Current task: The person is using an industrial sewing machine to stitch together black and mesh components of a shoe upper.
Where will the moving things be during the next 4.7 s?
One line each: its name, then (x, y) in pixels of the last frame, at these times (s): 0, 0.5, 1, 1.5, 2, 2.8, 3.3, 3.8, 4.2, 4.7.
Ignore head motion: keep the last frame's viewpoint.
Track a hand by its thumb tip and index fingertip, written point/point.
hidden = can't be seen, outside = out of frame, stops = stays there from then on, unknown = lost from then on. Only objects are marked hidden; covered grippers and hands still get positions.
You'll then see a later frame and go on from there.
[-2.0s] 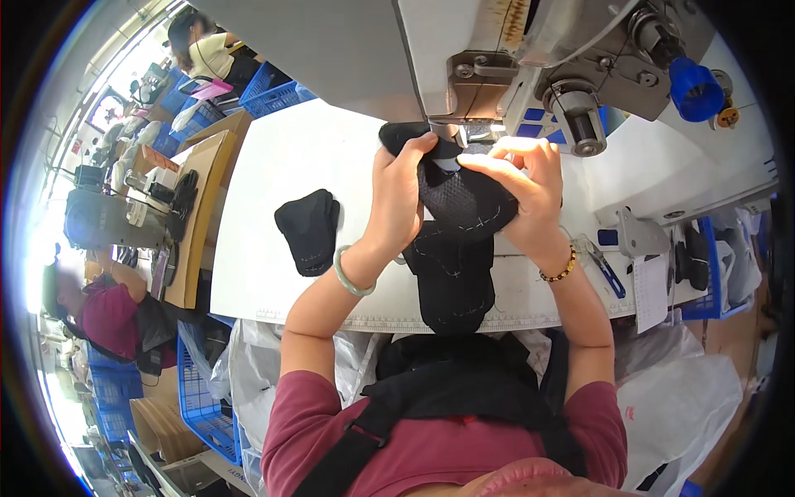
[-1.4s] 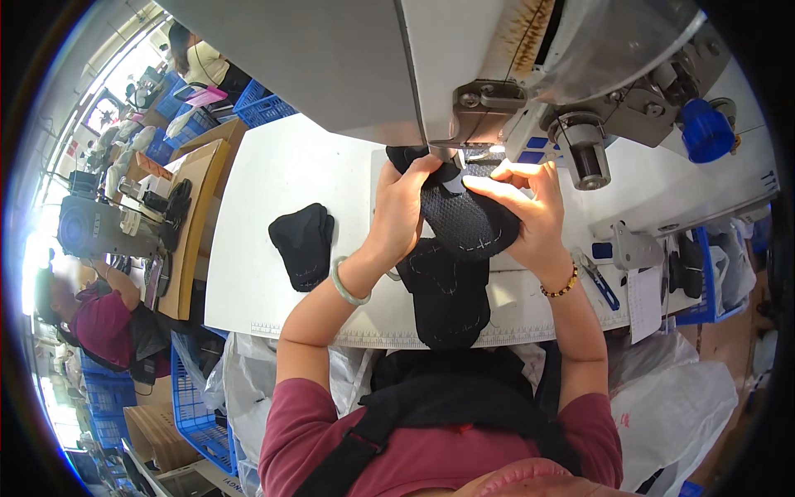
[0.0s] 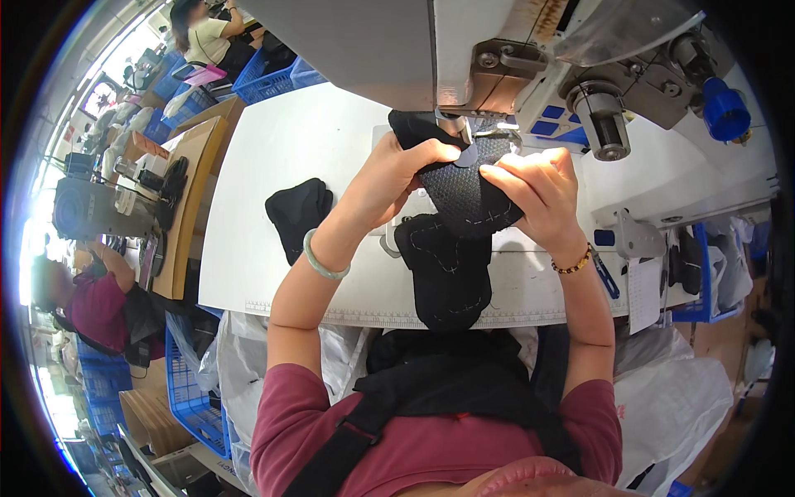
black mesh shoe tongue with patch: (462, 176) (459, 179) (456, 177) (456, 165) (462, 166) (453, 161) (446, 175) (448, 175) (459, 179) (460, 168)
left hand: (453, 141)/(456, 147) (447, 145)/(454, 142) (441, 144)/(450, 138) (439, 138)/(447, 134) (437, 149)/(451, 145) (390, 124)/(426, 129) (431, 147)/(443, 143) (442, 155)/(454, 153) (445, 159)/(455, 155) (408, 204)/(425, 173)
right hand: (490, 200)/(484, 171) (486, 208)/(473, 173) (489, 200)/(470, 168) (504, 188)/(486, 160) (532, 181)/(510, 160) (547, 151)/(546, 131) (505, 178)/(492, 170) (481, 192)/(485, 216) (498, 171)/(490, 200) (491, 173)/(490, 186)

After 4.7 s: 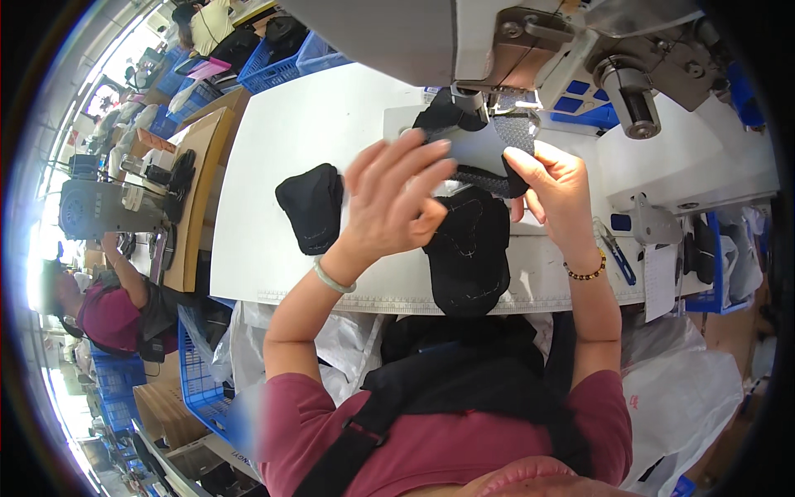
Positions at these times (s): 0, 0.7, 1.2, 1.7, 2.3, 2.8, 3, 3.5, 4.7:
black mesh shoe tongue with patch: (475, 149) (489, 149) (491, 154) (486, 139) (488, 151) (473, 144) (469, 141) (475, 136) (483, 133)
left hand: (421, 187)/(439, 154) (470, 180)/(492, 142) (470, 173)/(486, 142) (470, 171)/(493, 161) (462, 161)/(481, 145) (453, 139)/(462, 125) (447, 133)/(456, 122) (438, 131)/(458, 123) (451, 161)/(474, 138)
right hand: (507, 154)/(505, 169) (512, 158)/(523, 181) (512, 156)/(524, 178) (531, 170)/(532, 161) (525, 175)/(518, 165) (496, 174)/(490, 153) (494, 162)/(491, 144) (481, 169)/(485, 151) (505, 151)/(507, 131)

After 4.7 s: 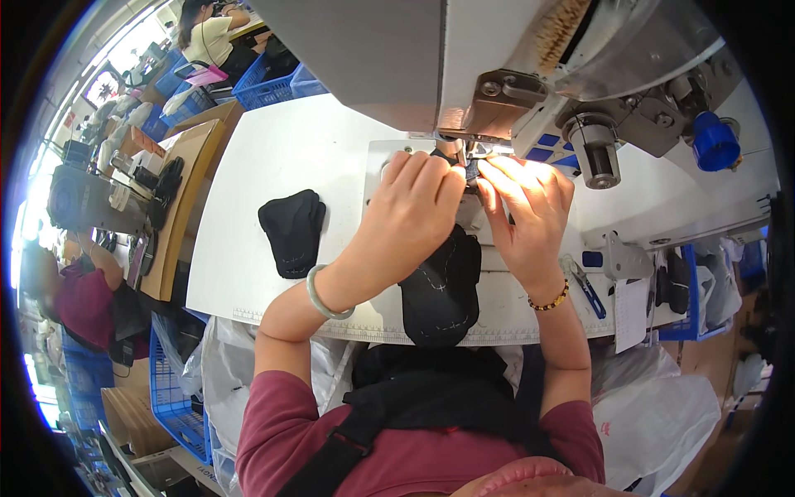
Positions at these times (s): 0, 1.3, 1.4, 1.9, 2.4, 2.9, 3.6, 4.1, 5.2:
black mesh shoe tongue with patch: (465, 171) (450, 177) (450, 177) (449, 181) (457, 178) (457, 181) (425, 176) (429, 184) (447, 209)
left hand: (432, 196)/(455, 177) (437, 223)/(469, 191) (447, 227)/(466, 202) (444, 225)/(461, 203) (443, 202)/(459, 182) (431, 185)/(447, 167) (429, 141)/(438, 142) (432, 150)/(447, 148) (429, 181)/(438, 171)
right hand: (484, 189)/(487, 171) (487, 218)/(494, 209) (489, 220)/(494, 214) (494, 234)/(490, 221) (489, 218)/(485, 203) (482, 205)/(476, 188) (479, 195)/(480, 178) (470, 203)/(466, 186) (483, 226)/(475, 211)

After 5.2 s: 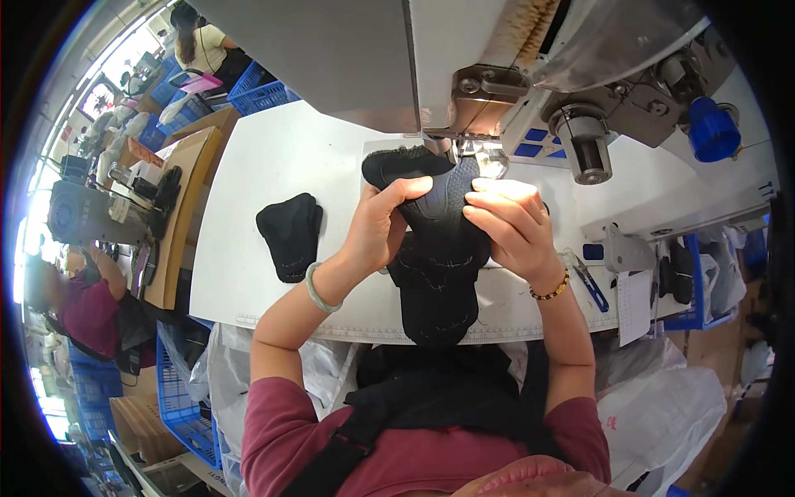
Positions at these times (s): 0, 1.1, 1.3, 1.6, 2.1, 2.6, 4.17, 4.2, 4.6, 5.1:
black mesh shoe tongue with patch: (440, 209) (462, 206) (457, 203) (451, 195) (444, 194) (441, 192) (290, 236) stops
black mesh shoe tongue: (437, 296) (437, 296) (437, 296) (437, 296) (437, 296) (437, 296) (447, 291) (444, 291) (443, 294) (438, 243)
small black T-shaped patch: hidden hidden hidden hidden hidden hidden (448, 260) (446, 260) (446, 270) (457, 241)
left hand: (421, 181)/(430, 171) (462, 194)/(461, 190) (453, 180)/(450, 170) (445, 169)/(440, 153) (428, 158)/(434, 148) (417, 151)/(425, 152) (423, 282)/(421, 232) (423, 283)/(421, 234) (419, 262)/(398, 217) (445, 241)/(448, 228)
right hand: (478, 225)/(467, 210) (500, 212)/(499, 194) (497, 212)/(494, 192) (499, 213)/(486, 197) (490, 210)/(481, 194) (493, 212)/(491, 194) (448, 296)/(457, 289) (449, 296)/(458, 289) (446, 299)/(455, 294) (464, 261)/(483, 247)

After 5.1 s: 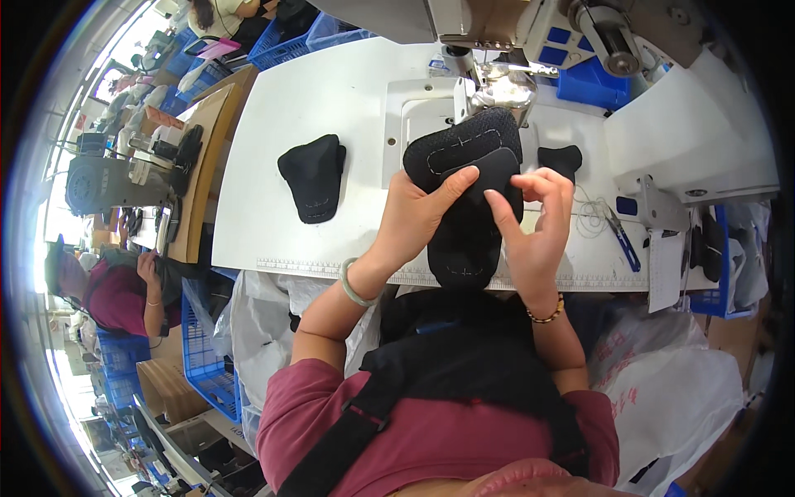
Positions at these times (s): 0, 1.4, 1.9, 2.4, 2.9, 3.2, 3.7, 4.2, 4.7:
black mesh shoe tongue: (462, 162) (461, 153) (458, 168) (456, 172) (473, 120) (476, 121) (476, 118) (466, 114) (467, 113)
small black T-shaped patch: (484, 174) (473, 150) (462, 138) (454, 129) (462, 96) (466, 100) stops
left hand: (471, 171)/(475, 160) (467, 159)/(476, 158) (449, 132)/(464, 130) (440, 125)/(453, 125) (441, 78)/(457, 78) (447, 78)/(463, 80) (450, 80)/(464, 78) (460, 89)/(469, 88) (460, 97)/(468, 86)
right hand: (493, 196)/(513, 182) (481, 170)/(495, 180) (531, 153)/(534, 143) (503, 186)/(479, 167) (494, 136)/(487, 101) (494, 140)/(493, 102) (491, 144)/(491, 102) (500, 144)/(488, 109) (508, 151)/(488, 117)

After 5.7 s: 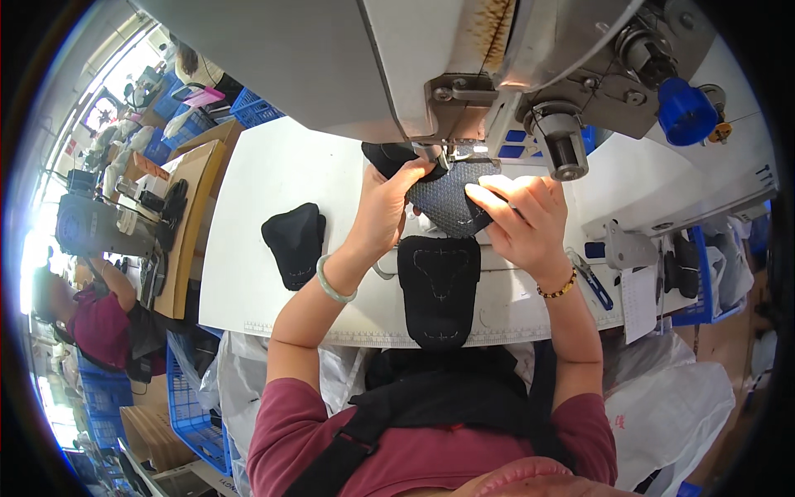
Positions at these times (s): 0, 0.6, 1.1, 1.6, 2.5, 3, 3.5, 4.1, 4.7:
small black T-shaped patch: (429, 168) (401, 161) (408, 172) (414, 184) (432, 196) (440, 186) (451, 193) (455, 182) (460, 187)
left hand: (419, 166)/(430, 158) (418, 165)/(433, 156) (415, 148)/(426, 148) (419, 159)/(426, 156) (428, 180)/(431, 183) (368, 224)/(346, 189) (439, 222)/(446, 167) (438, 206)/(456, 194) (436, 197)/(453, 182)
right hand: (485, 211)/(472, 191) (503, 182)/(491, 163) (493, 203)/(487, 188) (490, 199)/(482, 182) (484, 193)/(472, 218) (478, 188)/(478, 215) (472, 198)/(490, 220) (488, 216)/(484, 202) (493, 208)/(485, 195)

